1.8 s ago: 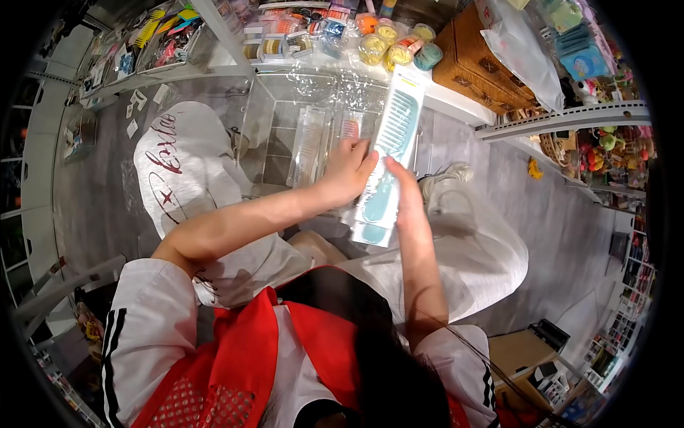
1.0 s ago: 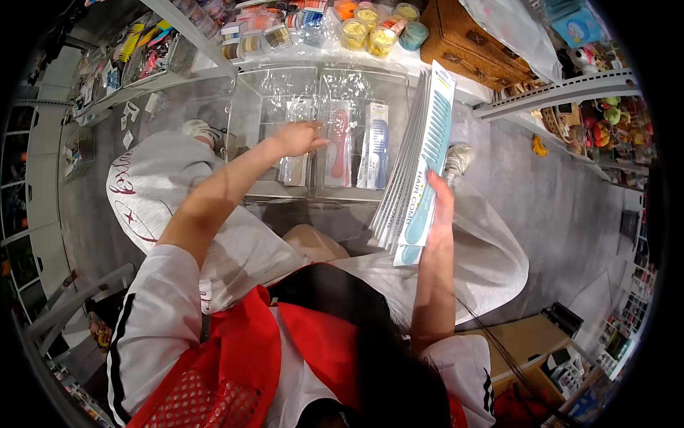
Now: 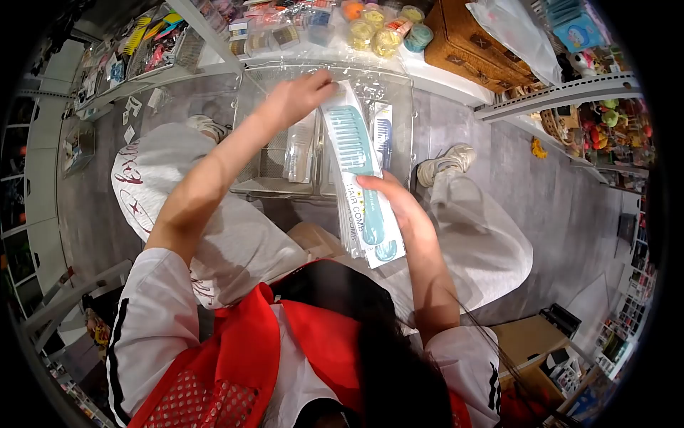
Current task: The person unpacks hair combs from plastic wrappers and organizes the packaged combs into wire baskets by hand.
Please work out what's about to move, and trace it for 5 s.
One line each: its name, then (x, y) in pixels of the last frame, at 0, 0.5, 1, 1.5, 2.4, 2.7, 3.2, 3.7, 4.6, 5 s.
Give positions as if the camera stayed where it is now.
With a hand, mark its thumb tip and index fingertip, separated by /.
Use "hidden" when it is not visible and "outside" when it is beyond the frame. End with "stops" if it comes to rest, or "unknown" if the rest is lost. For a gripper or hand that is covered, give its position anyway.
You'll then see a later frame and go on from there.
stack of packaged teal combs: (358, 171) (355, 152) (334, 108) (302, 116) (311, 113) (301, 107) (265, 103) (165, 108) (149, 101) (145, 97)
stack of packaged beige combs: (300, 144) (300, 144) (300, 144) (300, 144) (300, 144) (300, 144) (300, 144) (300, 144) (292, 128) (290, 128)
clear plastic bag: (337, 112) (358, 118) (362, 122) (376, 106) (347, 106) (338, 103) (310, 62) (228, 104) (190, 93) (187, 89)
left hand: (315, 92)/(330, 85) (341, 133)/(364, 134) (306, 92)/(271, 51) (288, 93)/(318, 94) (267, 111)/(317, 105) (267, 118)/(325, 100) (240, 98)/(278, 90) (162, 99)/(177, 99) (151, 105)/(155, 107) (147, 101)/(153, 106)
right hand: (358, 178)/(348, 172) (357, 151)/(348, 148) (333, 117)/(341, 93) (310, 101)/(323, 76) (277, 44)/(293, 43) (261, 38)/(281, 41) (355, 4)/(346, 10) (286, 139)/(288, 136) (283, 141)/(312, 137) (277, 142)/(307, 138)

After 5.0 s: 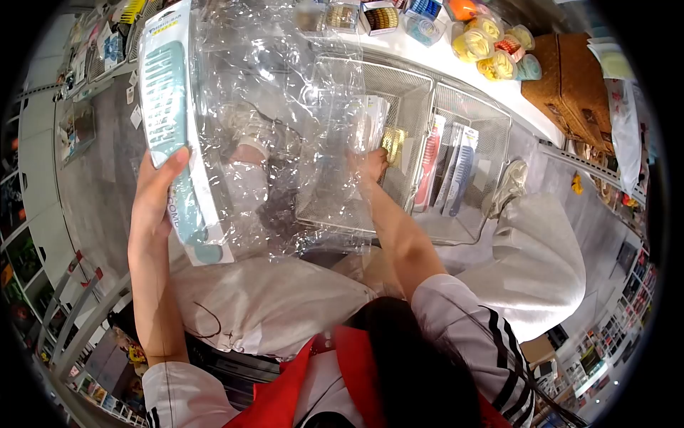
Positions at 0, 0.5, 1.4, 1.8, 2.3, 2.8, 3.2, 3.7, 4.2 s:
stack of packaged teal combs: (176, 134) (259, 165) (380, 172) stops
stack of packaged beige combs: (366, 137) (383, 153) (548, 238) (537, 244) (548, 216) (553, 182) (555, 179) (547, 175) (548, 203)
clear plastic bag: (273, 134) (345, 196) (399, 159) (402, 168) hidden hidden hidden hidden hidden
left hand: (184, 148)/(188, 134) (256, 162)/(269, 160) (354, 139)/(350, 139) (424, 193)/(411, 161) (561, 241)/(549, 204) (538, 213)/(539, 187) (548, 203)/(547, 170) (540, 208)/(534, 167) (538, 221)/(536, 179)
right hand: (347, 152)/(383, 151) (382, 149)/(395, 147) (553, 254)/(549, 237) (536, 262)/(533, 242) (558, 215)/(583, 176) (593, 195)/(587, 178) (557, 216)/(558, 192) (556, 206)/(555, 185) (547, 237)/(548, 204)

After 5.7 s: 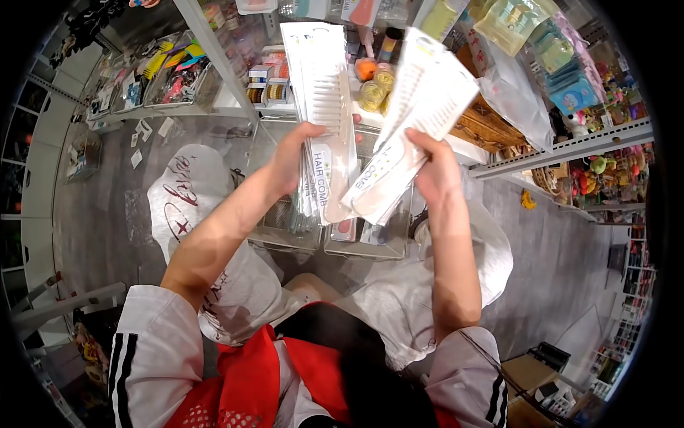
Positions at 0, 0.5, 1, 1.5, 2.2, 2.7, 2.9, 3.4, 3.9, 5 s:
stack of packaged beige combs: (369, 131) (369, 130) (369, 131) (367, 133) (379, 135) (363, 143) (393, 134) (385, 131) (355, 138) (330, 185)
left hand: (332, 129)/(351, 122) (330, 124)/(354, 119) (334, 124)/(350, 119) (332, 122)/(348, 118) (323, 112)/(331, 99) (320, 115)/(338, 116) (319, 115)/(322, 104) (307, 103)/(317, 104) (338, 137)/(326, 118) (306, 200)/(314, 165)
right hand: (409, 132)/(405, 118) (394, 134)/(398, 113) (380, 143)/(383, 120) (365, 151)/(370, 122) (404, 130)/(403, 115) (382, 128)/(379, 116) (416, 119)/(410, 102) (383, 129)/(382, 111) (341, 155)/(352, 123) (333, 190)/(324, 170)

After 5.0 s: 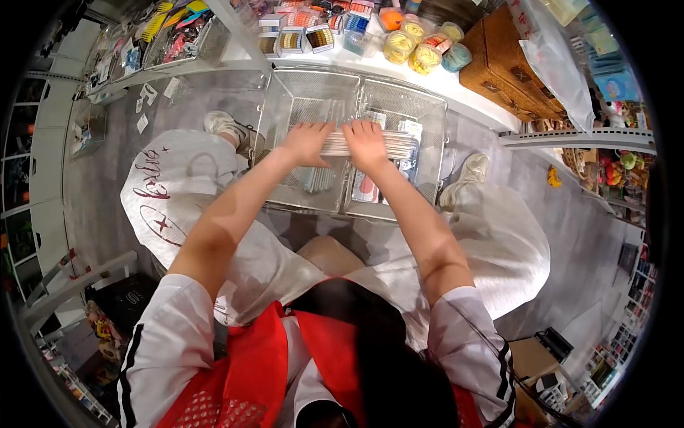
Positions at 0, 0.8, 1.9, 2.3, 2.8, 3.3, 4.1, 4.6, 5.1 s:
stack of packaged beige combs: (353, 142) (360, 141) (383, 91) (378, 119) (357, 111) (416, 156) (415, 168) (402, 181) (367, 246)
clear plastic bag: (329, 166) (329, 166) (329, 166) (329, 166) (329, 166) (330, 171) (327, 165) (313, 168) (325, 171)
left hand: (325, 158)/(335, 119) (335, 147)/(345, 118) (397, 125)/(361, 67) (379, 148)/(356, 97) (365, 106)/(366, 94) (322, 210)/(320, 177) (316, 178)/(318, 179) (317, 142)/(321, 136) (344, 148)/(338, 145)
right hand: (355, 148)/(346, 125) (417, 125)/(397, 124) (362, 131)/(374, 103) (354, 136)/(364, 109) (343, 126)/(365, 99) (421, 150)/(401, 143) (418, 166)/(400, 157) (409, 191)/(386, 180) (364, 253)/(361, 252)

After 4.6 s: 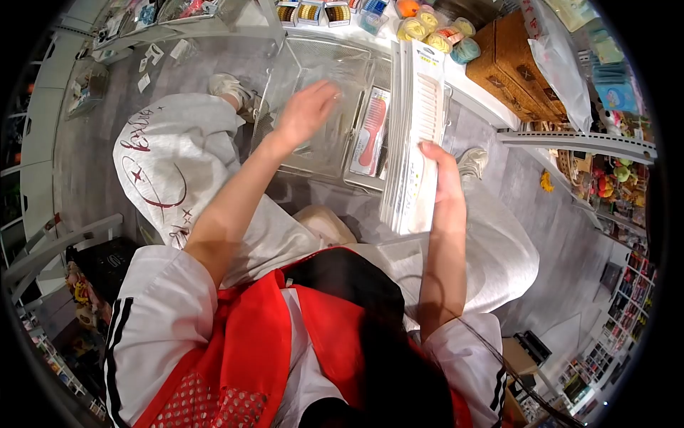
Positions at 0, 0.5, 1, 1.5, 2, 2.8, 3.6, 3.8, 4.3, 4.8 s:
stack of packaged teal combs: (321, 120) (321, 120) (321, 120) (306, 111) (309, 116) (318, 86) (352, 120) (346, 127) (339, 131) (330, 122)
stack of packaged beige combs: (414, 139) (370, 205) (373, 198) (345, 180) (333, 146) (361, 132) (395, 122) (387, 126) (368, 134) (357, 125)
clear plastic bag: (326, 120) (335, 128) (328, 125) (321, 126) (324, 126) (343, 90) (409, 135) (401, 140) (370, 147) (364, 141)
left hand: (332, 96)/(336, 92) (355, 109)/(349, 106) (326, 143)/(328, 132) (307, 107)/(310, 101) (307, 110)/(297, 106) (296, 82)/(319, 84) (358, 124)/(365, 122) (356, 125)/(355, 121) (352, 128)/(333, 113) (353, 124)/(315, 99)
right hand: (421, 147)/(397, 138) (368, 211)/(363, 214) (374, 200)/(368, 201) (337, 173)/(330, 182) (326, 141)/(327, 144) (353, 143)/(374, 121) (390, 133)/(413, 106) (380, 133)/(398, 104) (368, 136)/(387, 117) (352, 152)/(374, 134)

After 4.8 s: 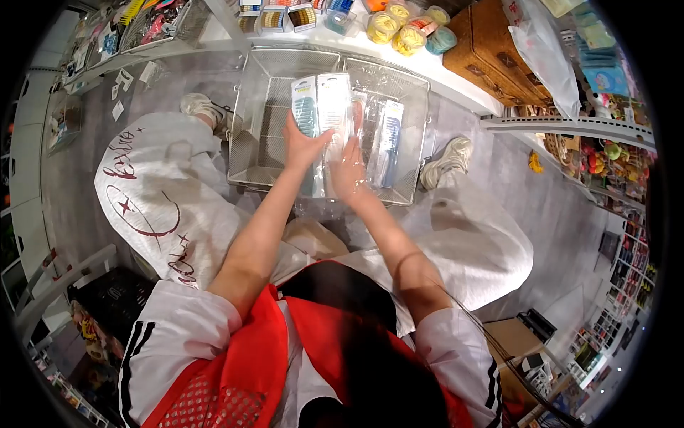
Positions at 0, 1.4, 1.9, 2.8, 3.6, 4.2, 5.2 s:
stack of packaged teal combs: (308, 134) (317, 109) (321, 107) (286, 91) (277, 116) (285, 118) (285, 118)
stack of packaged beige combs: (336, 134) (348, 114) (346, 122) (310, 111) (299, 117) (304, 115) (303, 112)
clear plastic bag: (344, 150) (361, 129) (364, 136) (310, 121) (304, 121) stops
left hand: (331, 133)/(290, 112) (342, 134)/(318, 109) (323, 125)/(298, 103) (285, 115)/(281, 96) (284, 129)/(264, 120) (326, 148)/(315, 133) (302, 147)/(308, 146)
right hand: (333, 162)/(354, 140) (389, 115)/(383, 120) (396, 142)/(389, 140) (323, 131)/(317, 132) (313, 115)/(310, 122) (307, 119)/(314, 126) (294, 107)/(288, 86)

